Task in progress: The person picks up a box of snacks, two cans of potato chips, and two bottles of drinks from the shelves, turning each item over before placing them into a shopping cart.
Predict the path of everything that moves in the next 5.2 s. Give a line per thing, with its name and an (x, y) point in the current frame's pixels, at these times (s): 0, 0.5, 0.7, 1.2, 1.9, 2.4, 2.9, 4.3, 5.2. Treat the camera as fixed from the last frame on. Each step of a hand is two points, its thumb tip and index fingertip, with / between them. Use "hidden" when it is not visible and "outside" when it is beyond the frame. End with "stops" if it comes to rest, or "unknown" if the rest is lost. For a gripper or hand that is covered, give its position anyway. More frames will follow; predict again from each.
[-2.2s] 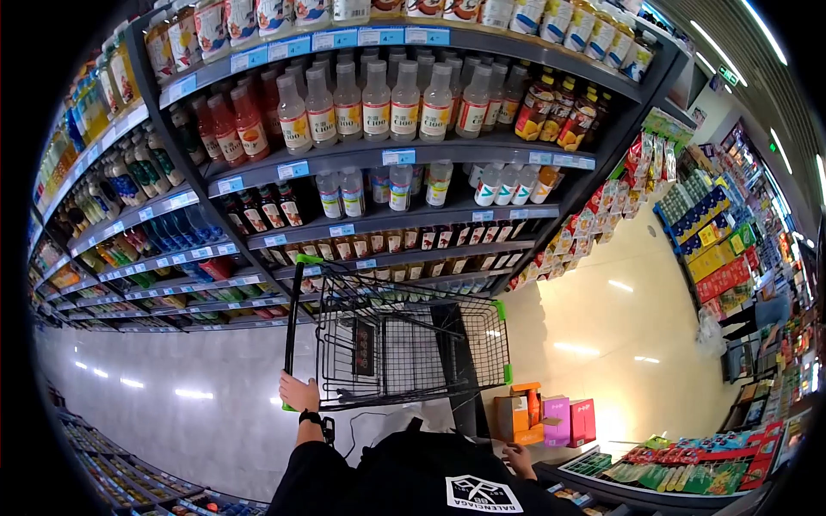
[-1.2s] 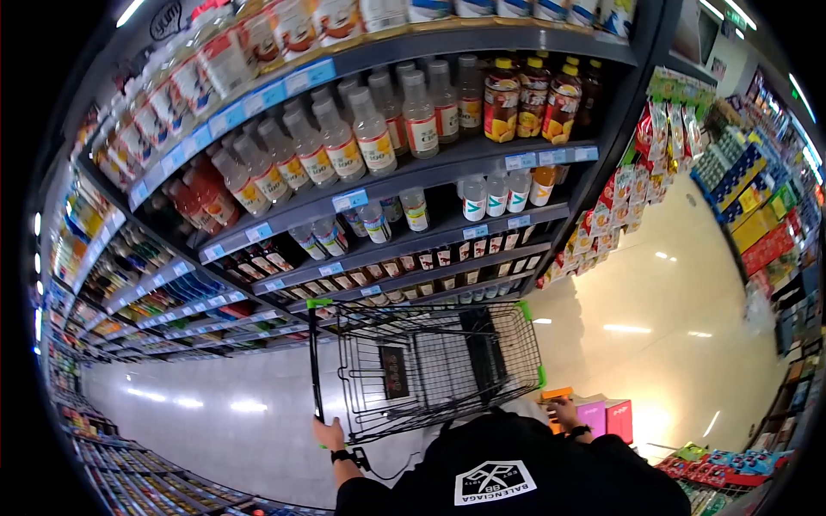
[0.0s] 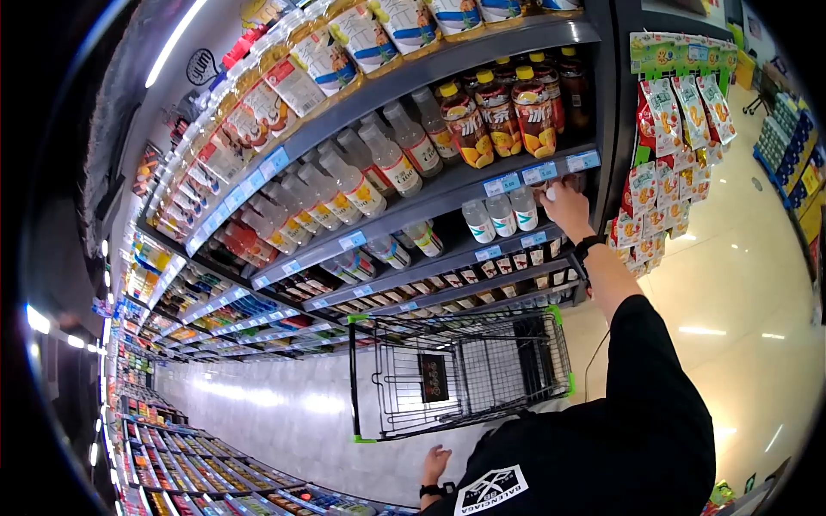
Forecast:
orange drink bottle with white label: (549, 196) (520, 352) (511, 352) (512, 362) (499, 369) (499, 368) (540, 368) (547, 383) (464, 410)
left hand: (450, 449)/(441, 445) (497, 400)/(485, 368) (508, 388)/(492, 346) (476, 399)/(495, 367) (469, 390)/(456, 375) (452, 358)/(479, 381) (474, 421)/(466, 407) (467, 465)/(460, 456) (429, 500)/(426, 497)
right hand: (547, 199)/(555, 183) (512, 326)/(526, 319) (496, 331)/(506, 316) (509, 324)/(513, 324) (525, 339)/(527, 345) (517, 357)/(528, 360) (538, 362)/(552, 357) (542, 383)/(543, 376) (452, 413)/(450, 404)

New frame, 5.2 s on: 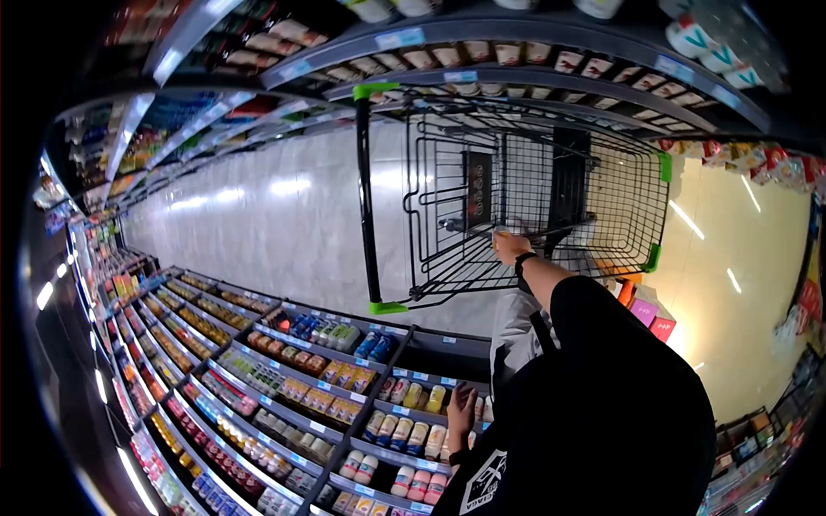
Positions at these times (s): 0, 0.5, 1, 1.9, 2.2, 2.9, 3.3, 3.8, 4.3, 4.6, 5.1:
cloudy drink bottle with teal V label: (741, 74) (741, 74) (741, 74) (754, 76) (766, 136) (762, 352) (769, 367) (772, 385) (725, 462) (731, 418) (714, 395)
left hand: (475, 392)/(466, 381) (464, 362)/(457, 351) (472, 320)/(461, 303) (517, 322)/(499, 301) (554, 333)/(538, 305) (721, 502)/(778, 425) (730, 475)/(773, 426) (719, 493)/(766, 456) outside/(720, 485) (708, 494)/(731, 430) (698, 445)/(716, 437)
right hand: (498, 250)/(494, 235) (524, 238)/(525, 230) (654, 210)/(657, 195) unknown

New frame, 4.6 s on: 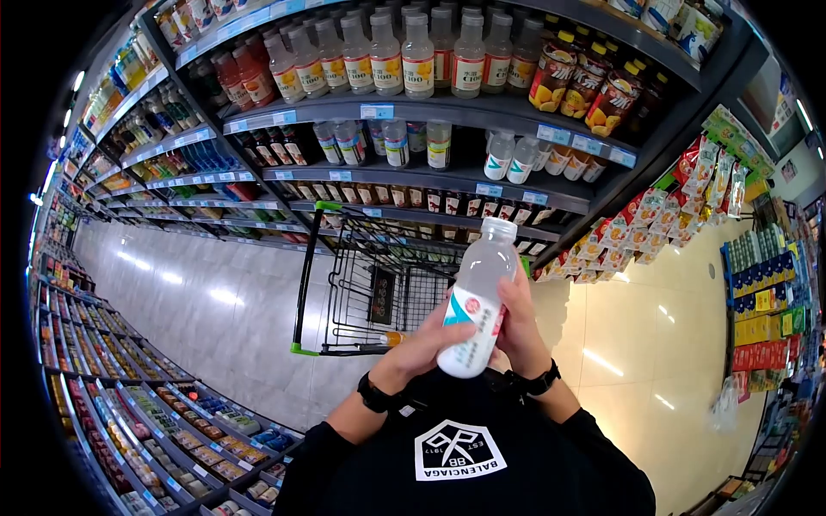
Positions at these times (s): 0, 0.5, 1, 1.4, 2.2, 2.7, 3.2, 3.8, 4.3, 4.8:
cloudy drink bottle with teal V label: (479, 299) (471, 304) (439, 287) (395, 291) (391, 310) (395, 318) (415, 314) stops
left hand: (471, 328)/(489, 310) (430, 286)/(482, 323) (416, 298)/(434, 303) (359, 279)/(392, 295) (310, 287)/(305, 292) (312, 282)/(306, 286) (330, 278)/(326, 285) (328, 279)/(316, 272) (356, 339)/(342, 322) (382, 373)/(368, 358)
right hand: (499, 280)/(484, 252) (485, 240)/(461, 240) (449, 230)/(445, 228) (413, 236)/(413, 241) (390, 315)/(392, 303) (395, 321)/(394, 311) (417, 317)/(423, 309) (492, 325)/(495, 321) (518, 225)/(533, 210) (514, 155)/(534, 141)

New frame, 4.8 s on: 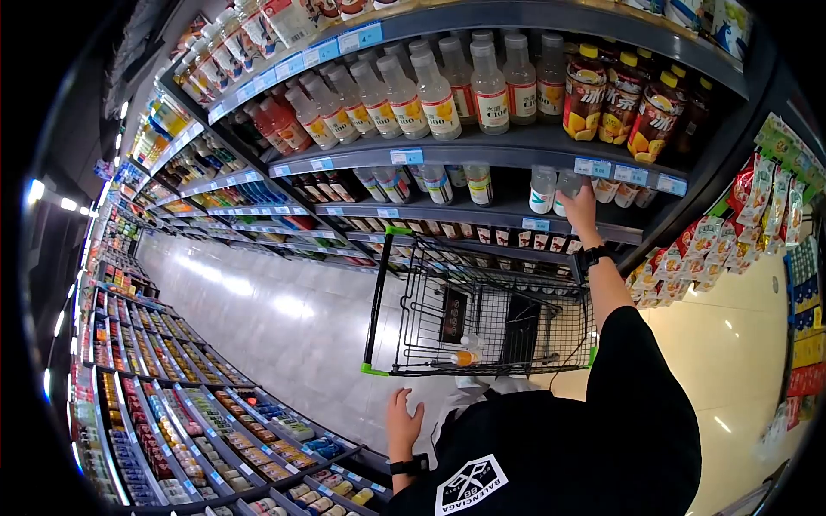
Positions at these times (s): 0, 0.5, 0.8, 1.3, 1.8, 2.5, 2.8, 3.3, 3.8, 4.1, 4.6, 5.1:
cloudy drink bottle with teal V label: (567, 192) (576, 225) (533, 314) (502, 343) (494, 336) (491, 357) (502, 343) (496, 349) (494, 340) (485, 343) (459, 348) (458, 325)
left hand: (421, 404)/(410, 390) (442, 401)/(432, 386) (467, 378)/(461, 366) (506, 383)/(514, 362) (518, 381)/(505, 352) (444, 371)/(519, 361) (486, 371)/(506, 361) (473, 381)/(513, 375) (479, 362)/(508, 365) (491, 374)/(492, 359) (409, 356)/(488, 369) (431, 363)/(445, 346)
right hand: (557, 190)/(577, 172) (570, 230)/(590, 212) (544, 300)/(548, 282) (526, 313)/(505, 306) (490, 334)/(500, 302) (511, 315)/(475, 329) (512, 307)/(499, 302) (519, 308)/(484, 305) (495, 303)/(488, 309) (488, 316)/(487, 300) (472, 314)/(456, 327) (457, 302)/(468, 293)

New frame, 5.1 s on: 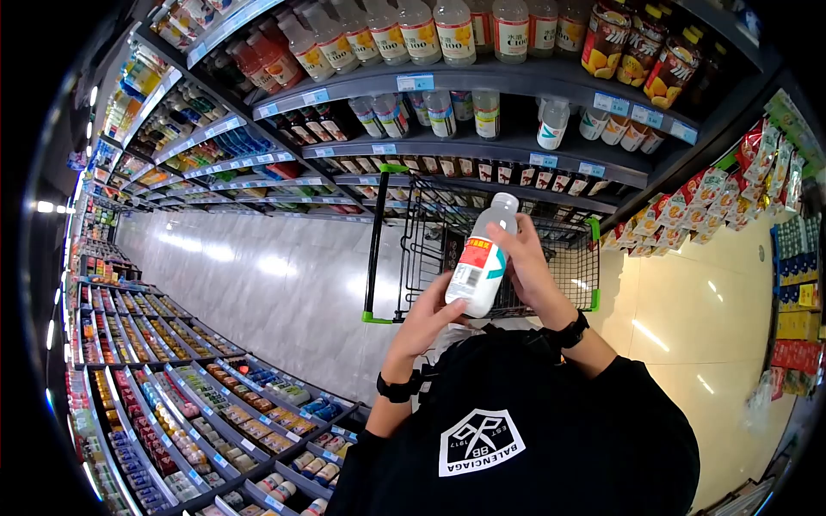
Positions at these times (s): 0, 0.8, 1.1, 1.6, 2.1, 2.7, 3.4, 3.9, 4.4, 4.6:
cloudy drink bottle with teal V label: (483, 258) (444, 291) (473, 275) (464, 259) (466, 266) stops
left hand: (465, 299)/(471, 281) (411, 292)/(421, 280) (386, 269)/(366, 251) (381, 266)/(376, 269) (376, 267)/(372, 268) (371, 268)/(368, 270) (372, 265)/(369, 268) (378, 281)/(371, 279) (380, 305)/(365, 296) (388, 297)/(368, 292)
right hand: (491, 228)/(495, 222) (436, 283)/(452, 271) (457, 279)/(468, 266) (463, 264)/(466, 250) (464, 266)/(464, 258) (474, 274)/(475, 263) (567, 314)/(574, 308) (563, 360)/(571, 352) (567, 273)/(573, 264) (558, 207)/(567, 191)

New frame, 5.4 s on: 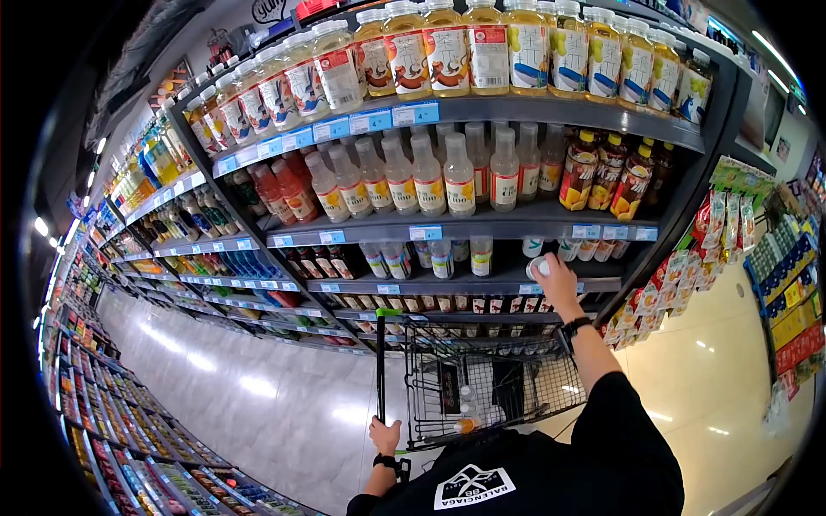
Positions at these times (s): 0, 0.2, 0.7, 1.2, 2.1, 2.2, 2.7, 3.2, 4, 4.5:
cloudy drink bottle with teal V label: (539, 268) (525, 314) (494, 391) (511, 415) (583, 439) (584, 440) (582, 440) (535, 428) (476, 376) (466, 377)
left hand: (399, 422)/(376, 416) (426, 412)/(407, 393) (491, 416)/(497, 391) (511, 456)/(528, 433) (587, 450)/(615, 443) (586, 450)/(607, 446) (599, 472)/(583, 453) (511, 438)/(518, 434) (384, 405)/(379, 408) (381, 404)/(376, 408)
right hand: (536, 266)/(547, 260) (528, 293)/(539, 290) (518, 344)/(500, 342) (527, 398)/(496, 392) (595, 408)/(579, 430) (605, 408)/(590, 429) (620, 413)/(608, 409) (555, 411)/(565, 409) (472, 378)/(474, 367) (458, 379)/(462, 370)

